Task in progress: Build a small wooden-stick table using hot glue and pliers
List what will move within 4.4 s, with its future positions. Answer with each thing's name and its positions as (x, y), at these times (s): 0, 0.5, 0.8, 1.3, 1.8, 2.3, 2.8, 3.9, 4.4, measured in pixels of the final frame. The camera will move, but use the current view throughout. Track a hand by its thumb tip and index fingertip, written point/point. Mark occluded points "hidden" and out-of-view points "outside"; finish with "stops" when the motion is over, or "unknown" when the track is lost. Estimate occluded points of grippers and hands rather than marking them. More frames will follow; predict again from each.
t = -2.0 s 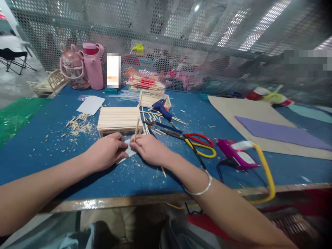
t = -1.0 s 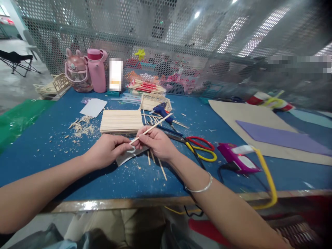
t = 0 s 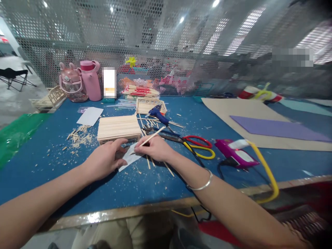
single wooden stick: (150, 138) (150, 134) (150, 134) (151, 133) (151, 134) (148, 139) (149, 137) (141, 151) (141, 154)
left hand: (126, 161)/(128, 143) (126, 162)/(128, 142) (126, 162)/(128, 142) (126, 166)/(129, 145) (125, 165)/(130, 150) (134, 162)/(134, 167) (133, 155)/(132, 166) (126, 160)/(124, 131) (126, 160)/(126, 133)
right hand: (135, 150)/(135, 152) (136, 149)/(139, 149) (136, 148)/(139, 148) (138, 147)/(141, 148) (137, 147)/(141, 148) (137, 149)/(139, 150) (140, 143)/(139, 146) (144, 149)/(137, 152) (148, 149)/(139, 154)

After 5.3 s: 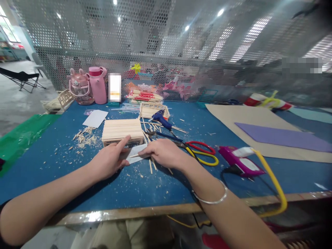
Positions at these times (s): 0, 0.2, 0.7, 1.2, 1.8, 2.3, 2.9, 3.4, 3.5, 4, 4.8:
single wooden stick: (143, 154) (144, 156) (152, 134) (142, 136) (132, 150) (134, 146) (130, 147) (130, 146) (130, 145) (131, 146) (139, 150)
gray-white sandpaper piece: (136, 154) (136, 153) (138, 153) (137, 153) (132, 157) (132, 156) (130, 157) (131, 157) (131, 157) (131, 157) (139, 157)
left hand: (127, 161)/(130, 136) (127, 161)/(130, 136) (133, 153)/(136, 150) (129, 152)/(126, 160) (123, 159)/(129, 141) (123, 159)/(124, 153) (123, 159)/(124, 153) (123, 160)/(124, 154) (123, 160)/(124, 154) (123, 160)/(124, 154) (131, 156)/(131, 166)
right hand: (148, 154)/(139, 158) (150, 153)/(141, 157) (150, 130)/(149, 134) (140, 141)/(143, 123) (140, 149)/(136, 151) (137, 151)/(140, 155) (137, 151)/(139, 155) (142, 151)/(139, 155) (142, 151)/(140, 156) (140, 151)/(137, 154) (139, 149)/(135, 151)

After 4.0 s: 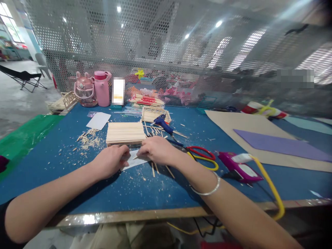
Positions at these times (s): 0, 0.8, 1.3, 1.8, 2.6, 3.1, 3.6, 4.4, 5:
single wooden stick: (135, 149) (144, 153) (133, 147) (130, 146) (134, 148) (133, 149) (133, 149) (134, 127) (129, 165)
gray-white sandpaper piece: (134, 160) (143, 160) (132, 161) (131, 163) (135, 161) (134, 163) (134, 161) (138, 160) (129, 160)
left hand: (127, 162)/(128, 156) (137, 159)/(136, 169) (131, 167)/(134, 147) (131, 166)/(130, 155) (130, 167)/(129, 156) (130, 165)/(128, 156) (131, 166)/(129, 156) (113, 128)/(112, 126) (111, 125)/(107, 119)
right hand: (143, 154)/(140, 157) (144, 152)/(139, 154) (135, 156)/(141, 159) (135, 154)/(139, 156) (138, 156)/(139, 158) (134, 154)/(137, 157) (136, 155)/(137, 157) (155, 132)/(151, 134) (128, 173)/(129, 162)

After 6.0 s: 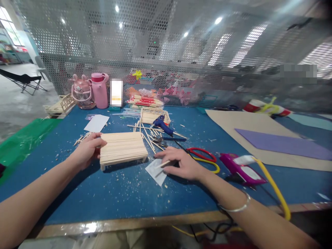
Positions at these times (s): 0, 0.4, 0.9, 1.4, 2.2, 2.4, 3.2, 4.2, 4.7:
single wooden stick: (166, 163) (152, 140) (127, 140) (130, 140) (133, 142) (132, 142) (130, 145) (135, 145) (135, 144)
gray-white sandpaper piece: (158, 170) (166, 176) stops
small wooden-stick table: (123, 148) (131, 158) (132, 157) (132, 157) (132, 160) (131, 161) (129, 165) stops
left hand: (109, 143)/(106, 137) (116, 152)/(115, 145) (116, 141)/(117, 141) (118, 140)/(117, 142) (117, 139)/(116, 143) (116, 139)/(116, 144) (112, 143)/(110, 149) (127, 142)/(131, 149) (126, 143)/(131, 149)
right hand: (164, 167)/(162, 167) (158, 138)/(157, 140) (139, 138)/(135, 142) (143, 135)/(137, 134) (150, 140)/(149, 142) (149, 140)/(148, 142) (147, 142)/(148, 144) (167, 119)/(166, 121) (167, 122)/(166, 119)

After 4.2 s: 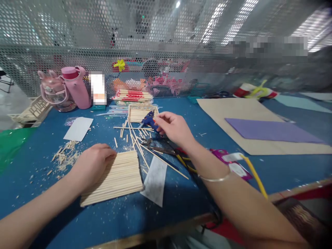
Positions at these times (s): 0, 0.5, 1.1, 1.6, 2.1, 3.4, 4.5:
single wooden stick: (119, 154) (119, 153) (119, 154) (119, 153) (80, 137) (75, 148) (77, 146)
blue hot glue gun: (151, 121) (156, 115) (187, 93) (168, 134) (166, 151) (151, 141) (116, 149)
left hand: (109, 153)/(116, 158) (108, 154)/(116, 158) (107, 155)/(116, 158) (106, 155)/(115, 158) (78, 143)/(79, 148) (77, 153)/(78, 157) (77, 154)/(78, 154)
right hand: (152, 121)/(152, 122) (155, 120)/(153, 117) (187, 96)/(164, 102) (167, 139)/(164, 147) (166, 155)/(169, 169) (146, 145)/(155, 161) (108, 152)/(105, 151)

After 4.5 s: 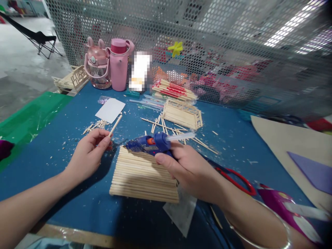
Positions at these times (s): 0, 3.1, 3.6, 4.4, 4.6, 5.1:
single wooden stick: (113, 129) (115, 135) (127, 144) (153, 153) (154, 153) (147, 150)
blue hot glue gun: (150, 145) (227, 126) (187, 115) (187, 120) stops
left hand: (112, 138)/(112, 138) (116, 142)/(115, 139) (119, 147)/(120, 144) (152, 152)/(152, 157) (153, 153)/(153, 156) (113, 131)/(111, 131)
right hand: (154, 151)/(144, 146) (224, 135)/(225, 122) (185, 123)/(186, 119) (188, 143)/(185, 145) (189, 144)/(186, 147) (189, 148)/(186, 147)

